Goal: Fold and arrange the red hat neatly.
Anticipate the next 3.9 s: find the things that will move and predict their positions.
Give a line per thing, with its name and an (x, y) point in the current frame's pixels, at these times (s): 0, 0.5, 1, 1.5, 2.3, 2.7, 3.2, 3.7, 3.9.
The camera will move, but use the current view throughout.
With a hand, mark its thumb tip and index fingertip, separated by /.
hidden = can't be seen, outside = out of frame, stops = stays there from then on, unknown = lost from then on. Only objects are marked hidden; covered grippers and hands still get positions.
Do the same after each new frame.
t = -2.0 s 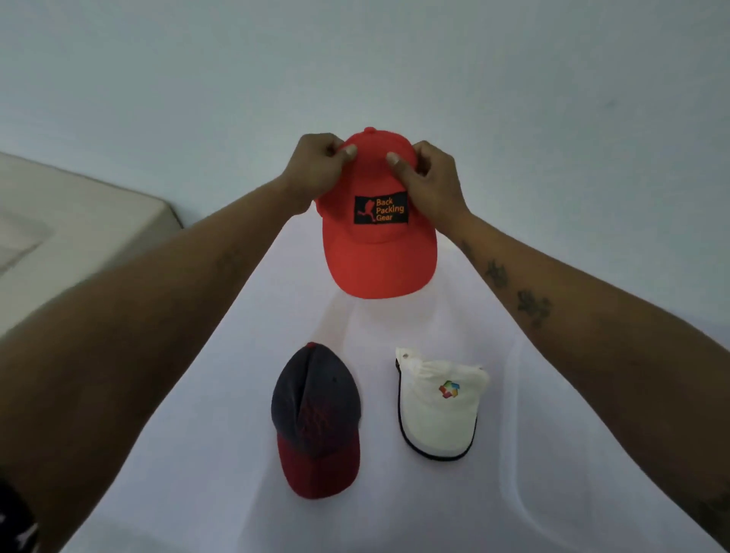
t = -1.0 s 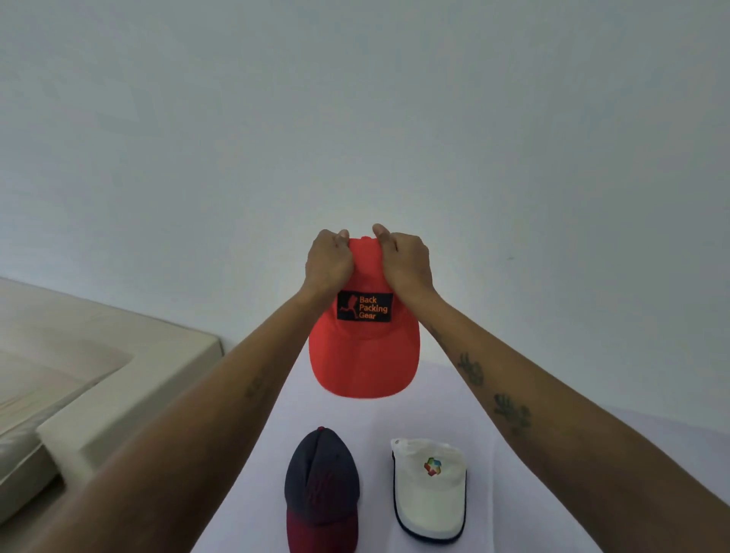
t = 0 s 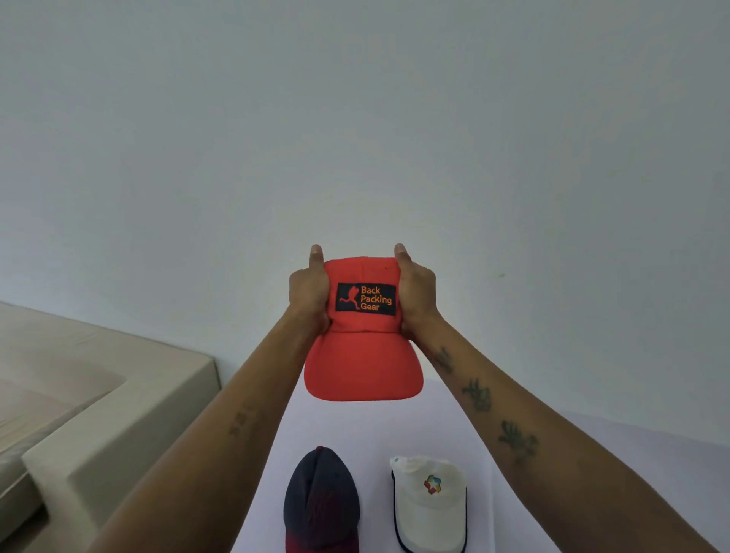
red cap with black logo patch: (364, 328) (396, 296) (356, 268) (362, 285) (364, 265) (370, 263) (375, 284) (371, 282) (355, 293)
left hand: (315, 246)/(331, 277) (389, 384)/(355, 289) (330, 305)/(322, 278) (350, 314)/(353, 298) (343, 294)/(348, 278) (374, 280)/(369, 260) (376, 299)/(389, 263) (395, 299)/(402, 273) (324, 236)/(329, 263)
right hand: (395, 248)/(406, 279) (426, 224)/(432, 252) (364, 325)/(357, 271) (379, 318)/(369, 278) (388, 293)/(384, 256) (392, 280)/(384, 270) (398, 295)/(385, 287) (413, 306)/(401, 276) (394, 304)/(394, 272)

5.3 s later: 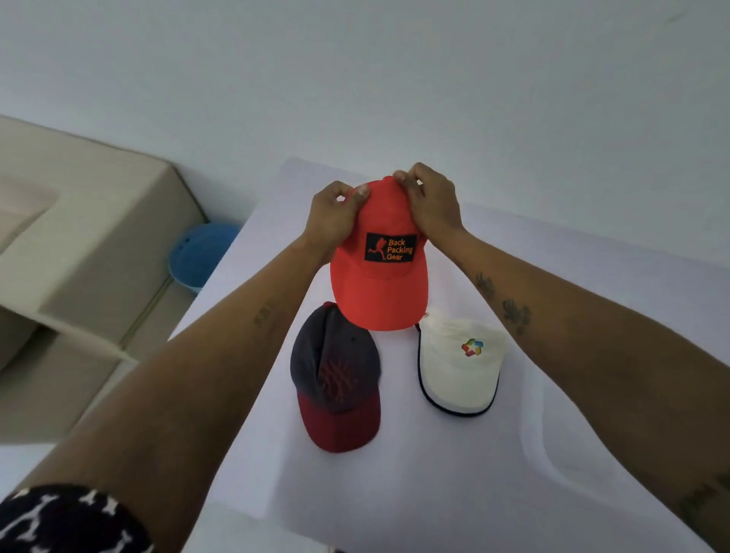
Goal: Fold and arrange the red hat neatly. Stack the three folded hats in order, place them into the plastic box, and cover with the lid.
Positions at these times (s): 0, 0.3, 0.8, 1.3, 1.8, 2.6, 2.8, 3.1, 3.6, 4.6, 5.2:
red cap with black logo patch: (381, 254) (386, 262) (375, 262) (376, 270) stops
navy cap with maroon brim: (335, 376) (335, 376) (335, 376) (335, 376) (335, 376) (338, 370) (339, 374) (452, 354) (598, 395) (574, 437) (574, 437)
left hand: (368, 183)/(360, 202) (374, 206)/(366, 219) (361, 211)/(355, 224) (349, 218)/(348, 227) (332, 257)/(344, 268) (305, 349)/(306, 350) (302, 352)/(308, 361) (416, 307)/(422, 323) (582, 352)/(575, 363) (469, 308)/(469, 310) (352, 227)/(344, 233)
right hand: (397, 166)/(408, 194) (398, 194)/(407, 214) (386, 202)/(394, 218) (400, 211)/(395, 222) (476, 249)/(458, 246) (365, 365)/(371, 342) (358, 357)/(362, 342) (502, 306)/(497, 318) (672, 368)/(656, 364) (556, 293)/(556, 274) (379, 238)/(391, 232)

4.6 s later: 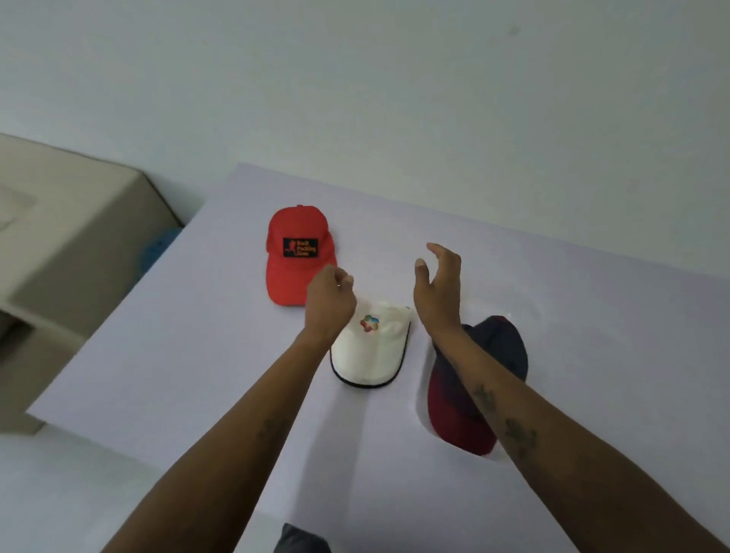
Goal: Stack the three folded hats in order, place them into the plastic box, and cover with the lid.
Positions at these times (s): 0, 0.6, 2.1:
red cap with black logo patch: (299, 254) (295, 255) (511, 257)
left hand: (344, 277)/(347, 279) (269, 214)/(268, 221) (473, 338)/(466, 339)
right hand: (421, 262)/(426, 246) (292, 223)/(312, 220) (544, 226)/(541, 234)

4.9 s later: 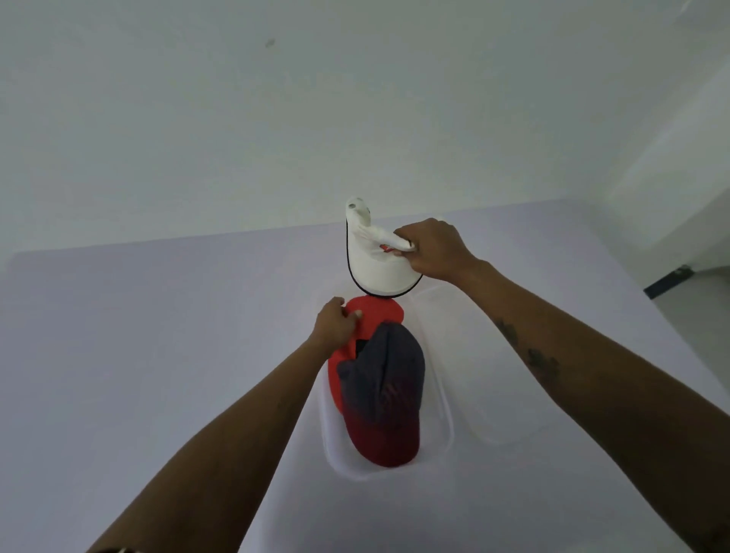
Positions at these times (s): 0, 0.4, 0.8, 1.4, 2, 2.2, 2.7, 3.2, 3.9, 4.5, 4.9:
red cap with black logo patch: (360, 341) (361, 346) (357, 363) (354, 382) (349, 392) stops
white cap with flower logo: (379, 257) (369, 265) (361, 292) (361, 322) (361, 325) (365, 328) (366, 336) (362, 352) (357, 342) (358, 332) (358, 332)
left hand: (358, 312)/(346, 308) (359, 331)/(344, 330) (362, 346)/(353, 345) (361, 365)/(357, 363) (338, 334)/(341, 310) (334, 331)/(341, 312) (332, 326)/(337, 329) (335, 344)/(340, 343) (321, 334)/(328, 325) (302, 425)/(318, 432) (306, 413)/(319, 423)
right hand: (404, 251)/(392, 252) (398, 260)/(392, 267) (396, 277)/(394, 291) (377, 327)/(371, 323) (379, 335)/(371, 319) (397, 338)/(391, 310) (396, 333)/(398, 332) (384, 355)/(390, 348) (440, 365)/(447, 342) (440, 385)/(453, 366) (452, 368)/(466, 345)

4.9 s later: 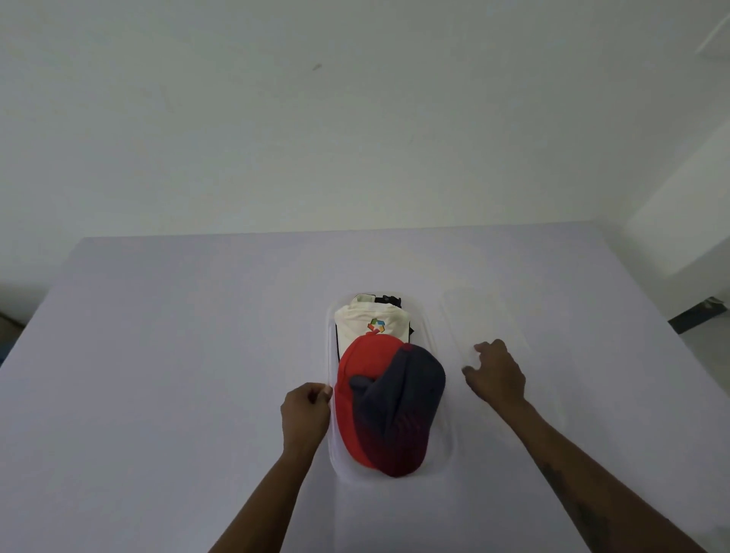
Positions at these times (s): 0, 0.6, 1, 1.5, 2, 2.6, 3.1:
clear plastic lid: (502, 365) (409, 362) (400, 372) (386, 374) (387, 380) (389, 378) (382, 340)
left hand: (322, 394)/(334, 404) (384, 327)/(385, 323) (362, 330)/(339, 321) (343, 336)/(319, 316) (348, 338)/(326, 321) (348, 337)/(324, 323) (344, 303)/(321, 290)
right hand: (463, 367)/(478, 347) (362, 384)/(378, 352) (437, 315)/(442, 304) (420, 328)/(424, 319) (422, 336)/(429, 325) (424, 340)/(425, 338) (413, 302)/(416, 307)

